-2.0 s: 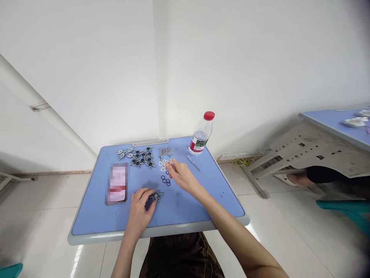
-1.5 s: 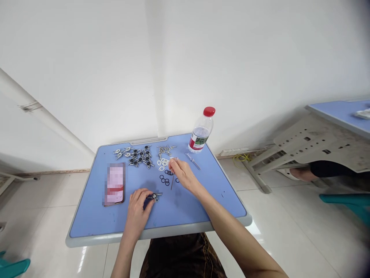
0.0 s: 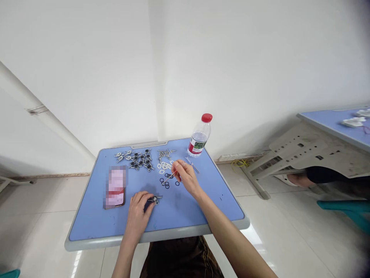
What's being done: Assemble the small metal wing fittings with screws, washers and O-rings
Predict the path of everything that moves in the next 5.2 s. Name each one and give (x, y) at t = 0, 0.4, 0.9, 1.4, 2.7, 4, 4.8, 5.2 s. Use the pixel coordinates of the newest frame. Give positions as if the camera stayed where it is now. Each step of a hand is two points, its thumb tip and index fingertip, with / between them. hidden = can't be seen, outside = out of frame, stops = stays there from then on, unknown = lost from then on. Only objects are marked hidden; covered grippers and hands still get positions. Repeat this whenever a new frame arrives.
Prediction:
small screwdriver with clear red handle: (175, 171) (179, 172) (183, 171) hidden hidden hidden (196, 175) (192, 177)
right hand: (175, 162)/(174, 172) (177, 159)/(176, 169) (184, 157)/(181, 168) (165, 171)/(163, 168) (161, 175)/(158, 171) (188, 162)/(187, 163) (170, 172)/(171, 168) (166, 177)/(167, 174)

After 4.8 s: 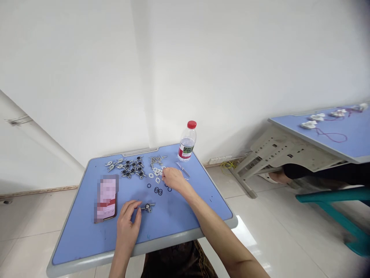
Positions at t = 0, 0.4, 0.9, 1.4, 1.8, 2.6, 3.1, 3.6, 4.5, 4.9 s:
flat silver washer plate: hidden hidden hidden (147, 182) (146, 186) (150, 202) (149, 202) (148, 200) (148, 206) (149, 209)
left hand: (139, 207)/(142, 204) (138, 207)/(141, 202) (142, 185)/(145, 182) (147, 185)/(146, 185) (142, 186)/(145, 190) (140, 203)/(143, 200) (140, 204)/(146, 201) (142, 205)/(148, 202) (149, 210)/(149, 203) (146, 212)/(148, 205)
right hand: (162, 178)/(163, 174) (158, 183)/(159, 180) (157, 179)/(158, 181) (149, 182)/(152, 185) (149, 185)/(154, 188) (153, 206)/(155, 210) (153, 206)/(156, 209) (150, 199)/(152, 203) (157, 199)/(158, 204) (157, 204)/(159, 210)

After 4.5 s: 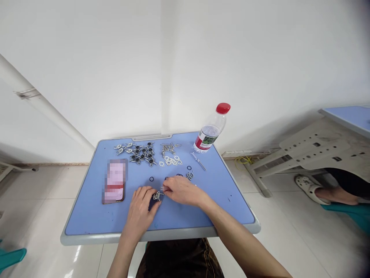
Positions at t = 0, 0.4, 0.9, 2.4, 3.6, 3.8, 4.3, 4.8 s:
small screwdriver with clear red handle: hidden hidden hidden (183, 212) (208, 169) (208, 169) (207, 170) (210, 170)
left hand: (158, 200)/(158, 193) (154, 202)/(157, 195) stops
right hand: (167, 190)/(167, 195) (167, 195)/(169, 201) (168, 196)/(170, 202) (168, 197)/(178, 201) (213, 159)/(211, 171) (211, 158)/(211, 170) (209, 161)/(208, 171) (214, 159)/(211, 172)

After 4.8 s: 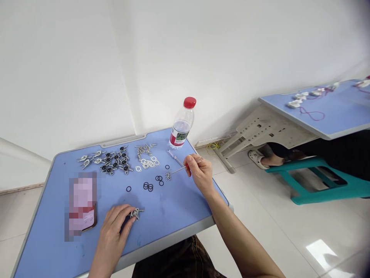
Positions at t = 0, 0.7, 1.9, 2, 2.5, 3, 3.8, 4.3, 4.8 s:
small screwdriver with clear red handle: (184, 167) (179, 166) (150, 191) (150, 191) (149, 192) (150, 193) (148, 197) (138, 189) (138, 196)
right hand: (187, 155)/(186, 168) (178, 160)/(177, 169) (146, 186)/(151, 190) (146, 185)/(151, 191) (145, 186)/(151, 192) (145, 188)/(151, 194) (145, 195)/(150, 202) (138, 183)/(139, 186) (139, 193)/(131, 178)

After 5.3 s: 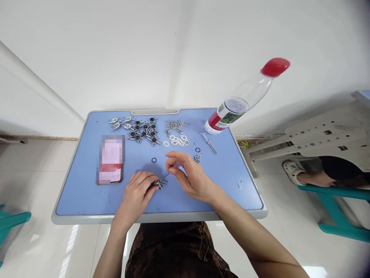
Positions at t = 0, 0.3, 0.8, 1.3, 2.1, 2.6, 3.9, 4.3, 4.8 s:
small screwdriver with clear red handle: (171, 171) (166, 177) (165, 177) (165, 177) (166, 177) (173, 171) (209, 136) (214, 135) (195, 150)
right hand: (172, 167)/(165, 156) (166, 175)/(157, 165) (162, 179)/(154, 171) (167, 176)/(154, 169) (168, 176)/(155, 169) (170, 173)/(169, 166) (209, 132)/(208, 129) (216, 130)/(216, 127) (202, 143)/(202, 140)

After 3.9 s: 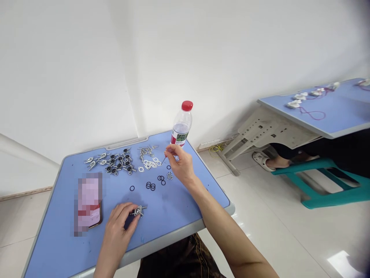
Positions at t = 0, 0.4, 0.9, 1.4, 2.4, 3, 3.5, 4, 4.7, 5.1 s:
small screwdriver with clear red handle: (168, 155) (169, 154) (155, 170) (152, 176) (149, 184) (148, 186) (149, 184) stops
metal wing fitting: (138, 210) (138, 210) (138, 210) (139, 212) (142, 217) stops
left hand: (137, 214)/(138, 207) (137, 214)/(138, 208) (137, 216)/(138, 200) (134, 226)/(134, 207) (142, 218)/(140, 212) (142, 217)/(141, 216) (140, 218)/(139, 212) (137, 223)/(145, 217) (140, 219)/(144, 213) (139, 219)/(145, 214)
right hand: (166, 152)/(165, 150) (170, 150)/(169, 148) (157, 164)/(158, 161) (156, 166)/(157, 162) (152, 179)/(151, 173) (152, 184)/(149, 177) (153, 181)/(150, 174) (152, 181)/(150, 173) stops

